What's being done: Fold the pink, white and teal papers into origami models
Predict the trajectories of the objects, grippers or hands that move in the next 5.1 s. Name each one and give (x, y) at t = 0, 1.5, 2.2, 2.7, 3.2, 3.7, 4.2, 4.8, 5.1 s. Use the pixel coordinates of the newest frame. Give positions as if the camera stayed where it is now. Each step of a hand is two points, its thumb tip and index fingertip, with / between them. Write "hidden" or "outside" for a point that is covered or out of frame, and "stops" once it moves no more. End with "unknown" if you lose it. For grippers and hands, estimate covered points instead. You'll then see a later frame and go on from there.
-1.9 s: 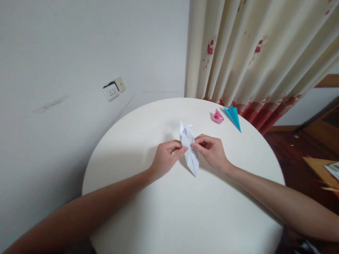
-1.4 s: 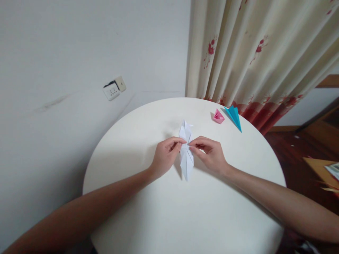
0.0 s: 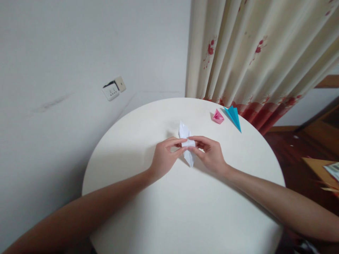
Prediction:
white origami crane: (187, 144) (188, 154) (190, 141) (184, 140) (186, 138) (186, 138) (185, 141) (186, 143) (187, 139)
left hand: (188, 148)/(188, 141) (192, 149)/(190, 158) (180, 137)/(184, 137) (186, 145)/(180, 133) (187, 146)/(181, 140) (184, 144)/(188, 145) (189, 148)/(184, 144) (187, 145)/(179, 136) (189, 148)/(188, 143)
right hand: (189, 148)/(188, 140) (190, 143)/(195, 153) (199, 147)/(191, 145) (195, 144)/(190, 140) (191, 145)/(194, 139) (193, 146)/(191, 143) (189, 147)/(192, 137) stops

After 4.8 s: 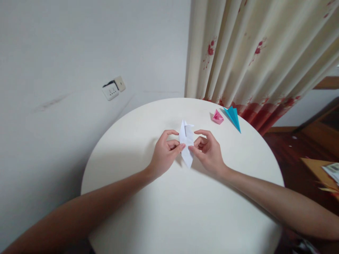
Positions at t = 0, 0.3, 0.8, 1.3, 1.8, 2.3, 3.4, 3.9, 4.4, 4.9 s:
white origami crane: (186, 143) (187, 139) (183, 142) (184, 140) (186, 144) (187, 143) (187, 154) (197, 139) stops
left hand: (187, 145)/(179, 136) (189, 148)/(188, 143) (190, 148)/(190, 148) (190, 148)/(189, 150) (187, 146)/(186, 152) (189, 147)/(187, 152) (191, 150)/(192, 157) (182, 146)/(182, 140) (187, 149)/(192, 141) (186, 150)/(191, 150)
right hand: (190, 147)/(194, 134) (192, 148)/(194, 135) (190, 149)/(191, 139) (191, 148)/(193, 152) (189, 146)/(190, 150) (189, 146)/(190, 151) (193, 147)/(192, 149) (204, 132)/(204, 135) (200, 134)/(202, 139) (200, 133)/(203, 137)

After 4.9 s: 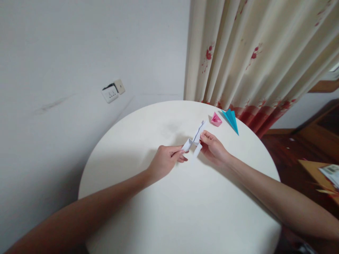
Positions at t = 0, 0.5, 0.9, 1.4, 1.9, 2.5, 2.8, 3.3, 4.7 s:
white origami crane: (194, 141) (194, 141) (195, 140) (186, 146) (185, 144) (189, 142) (190, 138) (200, 123) (205, 117)
left hand: (185, 151)/(190, 152) (184, 150)/(184, 138) (185, 151)/(185, 144) (180, 148)/(183, 149) (183, 148)/(185, 149) (180, 144)/(179, 138) (187, 138)/(186, 141) (197, 122)/(197, 126) (174, 132)/(174, 123)
right hand: (199, 134)/(201, 139) (201, 133)/(203, 138) (200, 136)/(200, 139) (193, 144)/(192, 140) (191, 149)/(189, 144) (192, 147)/(196, 136) (194, 138)/(196, 129) (213, 123)/(209, 120) (184, 138)/(185, 127)

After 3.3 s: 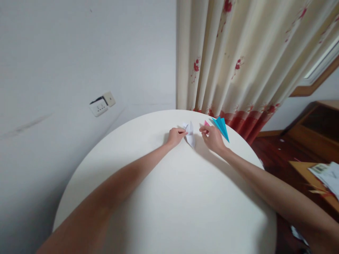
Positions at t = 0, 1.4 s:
white origami crane: (189, 134) (194, 128)
left hand: (187, 133)/(187, 136) (164, 146)/(164, 135)
right hand: (203, 134)/(198, 131) (174, 151)/(175, 139)

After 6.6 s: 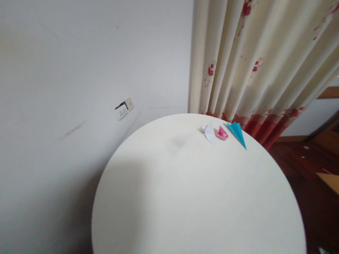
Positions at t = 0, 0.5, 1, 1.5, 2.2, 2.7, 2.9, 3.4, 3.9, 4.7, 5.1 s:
white origami crane: (209, 133) (209, 133) (209, 133) (209, 133) (209, 133) (205, 132) (191, 148) (186, 165) (185, 167) (184, 172) (183, 172)

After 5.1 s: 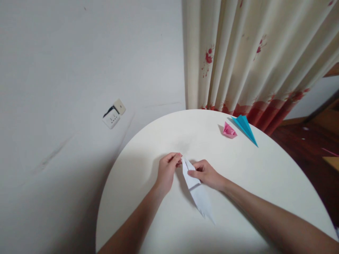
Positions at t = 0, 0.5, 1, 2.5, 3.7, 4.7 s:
white origami crane: (194, 185) (196, 165) (185, 160) (194, 158) (195, 154) (190, 161)
left hand: (181, 155)/(182, 159) (194, 168)/(198, 161) (181, 155)/(184, 156) (191, 161)/(186, 153) (192, 161)/(196, 154) (187, 158)/(190, 156)
right hand: (187, 173)/(193, 181) (198, 152)/(200, 161) (202, 148)/(199, 146) (197, 156)/(194, 162) (193, 161)/(192, 166) (193, 159)/(194, 157)

